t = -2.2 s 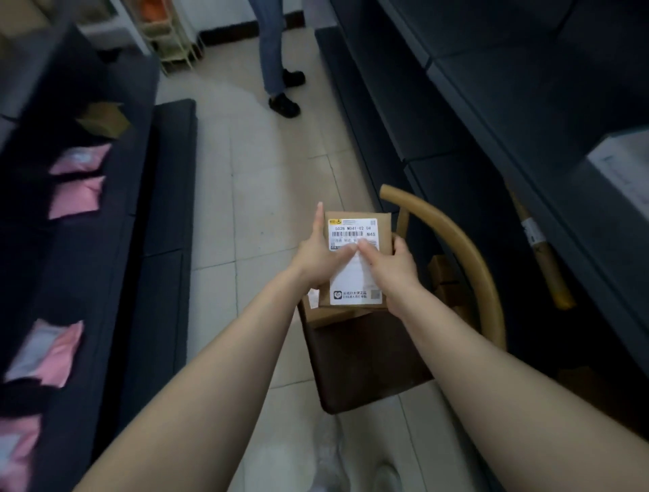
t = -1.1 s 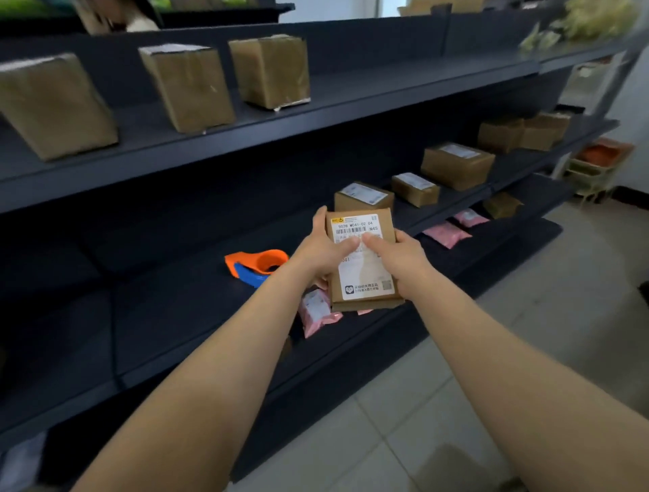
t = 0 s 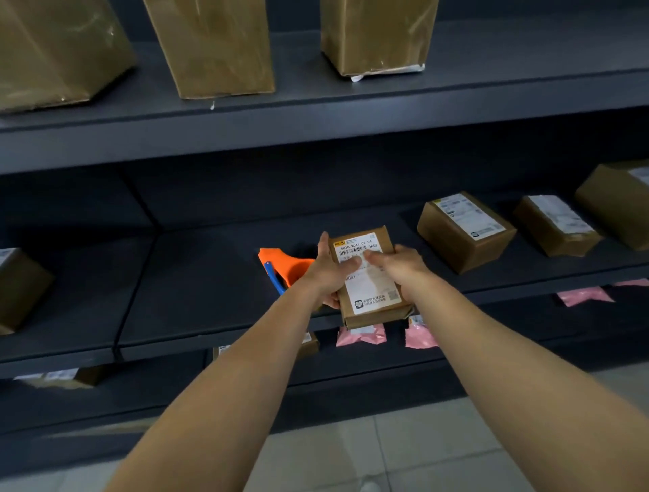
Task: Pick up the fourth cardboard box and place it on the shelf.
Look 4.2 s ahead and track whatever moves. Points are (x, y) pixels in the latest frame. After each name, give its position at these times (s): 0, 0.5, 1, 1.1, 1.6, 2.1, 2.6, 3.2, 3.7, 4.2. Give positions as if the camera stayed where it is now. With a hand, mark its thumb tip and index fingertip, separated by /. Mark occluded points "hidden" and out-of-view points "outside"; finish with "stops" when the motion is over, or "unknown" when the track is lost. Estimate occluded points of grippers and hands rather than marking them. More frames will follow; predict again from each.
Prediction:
small cardboard box with white label: (368, 276) (310, 267) (314, 271) (314, 270) (314, 262) (310, 254) (313, 251) (319, 254) stops
left hand: (361, 262)/(324, 234) (304, 252)/(273, 227) (302, 254)/(275, 234) (301, 252)/(274, 239) (306, 251)/(273, 246) (308, 253)/(301, 221) (308, 252)/(299, 223) (304, 246)/(304, 239) (297, 242)/(280, 224) (297, 242)/(280, 225)
right hand: (363, 251)/(375, 252) (309, 245)/(317, 248) (306, 244)/(320, 256) (302, 241)/(321, 251) (303, 244)/(318, 236) (302, 244)/(323, 240) (306, 249)/(322, 231) (325, 243)/(356, 217) (333, 243)/(360, 197) (340, 243)/(364, 205)

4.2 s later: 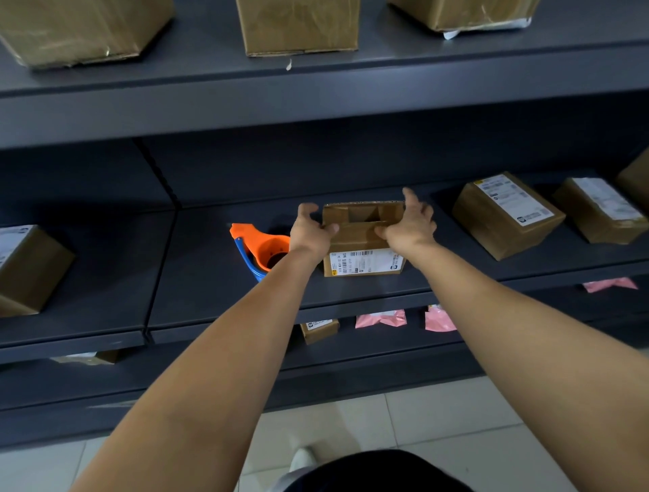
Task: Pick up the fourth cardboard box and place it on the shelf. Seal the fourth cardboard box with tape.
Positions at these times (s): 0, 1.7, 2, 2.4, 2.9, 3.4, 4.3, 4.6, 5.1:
orange and blue tape dispenser: (264, 251) (251, 238) (287, 171) (375, 189) (390, 194) (391, 198) (412, 198) (415, 205) (413, 204)
right hand: (379, 227)/(406, 186) (246, 229)/(256, 222) (300, 163)/(309, 164) (372, 154)/(386, 171) (394, 167)/(403, 178) (393, 170)/(401, 190) (398, 169)/(414, 187) (398, 179)/(418, 195) (393, 179)/(413, 195)

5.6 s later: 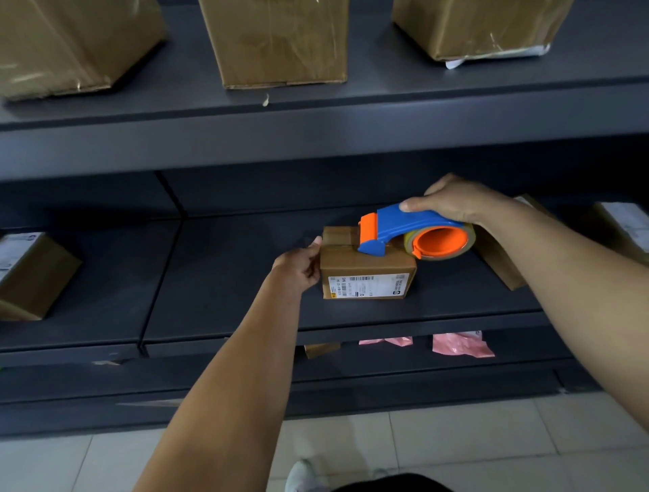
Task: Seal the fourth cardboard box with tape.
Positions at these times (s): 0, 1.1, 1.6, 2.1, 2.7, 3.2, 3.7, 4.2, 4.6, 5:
small cardboard box with white label: (367, 265) (368, 265) (366, 266) (366, 266) (360, 263) (359, 255) (305, 270) (306, 273) (311, 264) (312, 264)
orange and blue tape dispenser: (418, 230) (419, 232) (493, 253) (498, 249) (474, 254) (461, 234) (336, 219) (345, 222) (439, 240) (408, 249)
left hand: (325, 240)/(324, 246) (337, 233)/(346, 216) (335, 234)/(346, 219) (335, 231)/(346, 218) (407, 249)/(397, 220) (390, 265)/(374, 203) (272, 225)/(292, 230) (281, 217)/(290, 232) (287, 212)/(289, 220) (286, 216)/(288, 218)
right hand: (395, 203)/(426, 220) (403, 214)/(424, 227) (477, 237)/(502, 247) (485, 240)/(495, 239) (452, 243)/(477, 242) (444, 222)/(469, 232) (307, 203)/(340, 204) (321, 201)/(355, 214) (417, 225)/(447, 239) (378, 237)/(412, 240)

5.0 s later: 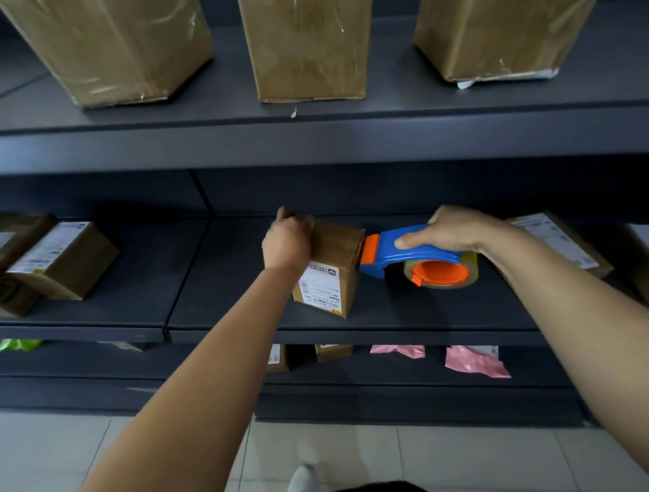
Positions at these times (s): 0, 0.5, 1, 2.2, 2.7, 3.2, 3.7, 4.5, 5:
small cardboard box with white label: (328, 266) (325, 272) (320, 272) (299, 283) (299, 286) (302, 285) (300, 290) (292, 273) (292, 277)
orange and blue tape dispenser: (420, 257) (417, 268) (419, 287) (347, 264) (396, 283) (387, 314) (384, 314) (348, 274) (328, 259)
left hand: (305, 219)/(308, 221) (365, 241)/(309, 208) (360, 244)/(306, 207) (289, 228)/(290, 239) (287, 230)/(281, 242) (292, 231)/(274, 236) (344, 284)/(284, 235) (307, 215)/(299, 241) (287, 214)/(273, 236)
right hand: (392, 243)/(425, 248) (392, 247)/(426, 260) (410, 267)/(428, 290) (326, 240)/(358, 255) (372, 258)/(410, 277) (367, 294)/(398, 313) (362, 291)/(394, 308) (330, 245)/(357, 272) (315, 230)/(342, 258)

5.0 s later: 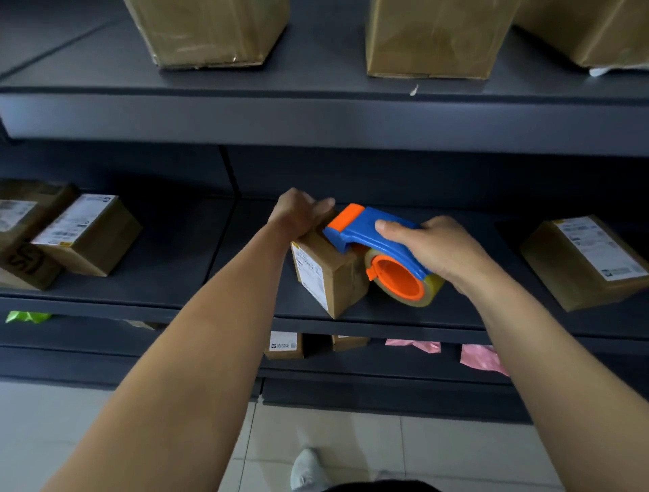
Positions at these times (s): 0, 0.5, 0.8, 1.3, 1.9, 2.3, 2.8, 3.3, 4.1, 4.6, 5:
small cardboard box with white label: (331, 268) (335, 263) (332, 261) (332, 262) (327, 272) (333, 283) (338, 276) stops
orange and blue tape dispenser: (386, 253) (438, 318) (408, 310) (396, 298) (370, 260) (367, 261) (480, 319) (436, 309) (451, 267) (459, 281) (459, 281)
left hand: (330, 202)/(313, 224) (338, 201)/(319, 222) (336, 199)/(316, 211) (373, 245)/(327, 216) (334, 211)/(328, 230) (317, 229)/(312, 244) (324, 222)/(308, 245) (327, 232)/(330, 224) (390, 279)/(361, 223) (340, 254)/(325, 228) (331, 246)/(300, 220)
right hand: (376, 221)/(399, 252) (430, 291)/(442, 330) (402, 284)/(412, 316) (394, 270)/(408, 300) (359, 234)/(389, 258) (351, 228)/(385, 251) (449, 287)/(498, 317) (406, 280)/(447, 288) (432, 270)/(452, 281) (357, 259)/(362, 257) (366, 254)/(369, 256)

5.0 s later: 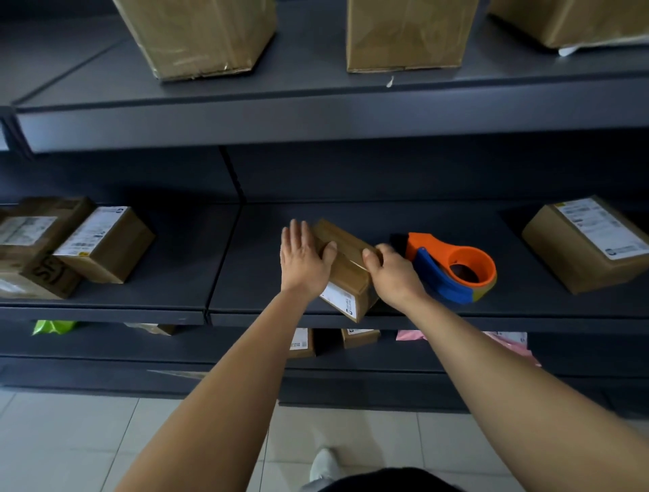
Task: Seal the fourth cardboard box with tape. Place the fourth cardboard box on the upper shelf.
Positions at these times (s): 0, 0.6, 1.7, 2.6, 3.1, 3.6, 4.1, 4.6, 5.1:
small cardboard box with white label: (341, 270) (333, 268) (427, 327) hidden outside outside outside outside outside
left hand: (332, 240)/(301, 218) (331, 265)/(311, 254) (417, 375)/(389, 311) unknown
right hand: (366, 246)/(370, 248) (360, 254)/(357, 251) (495, 394)/(477, 393) unknown

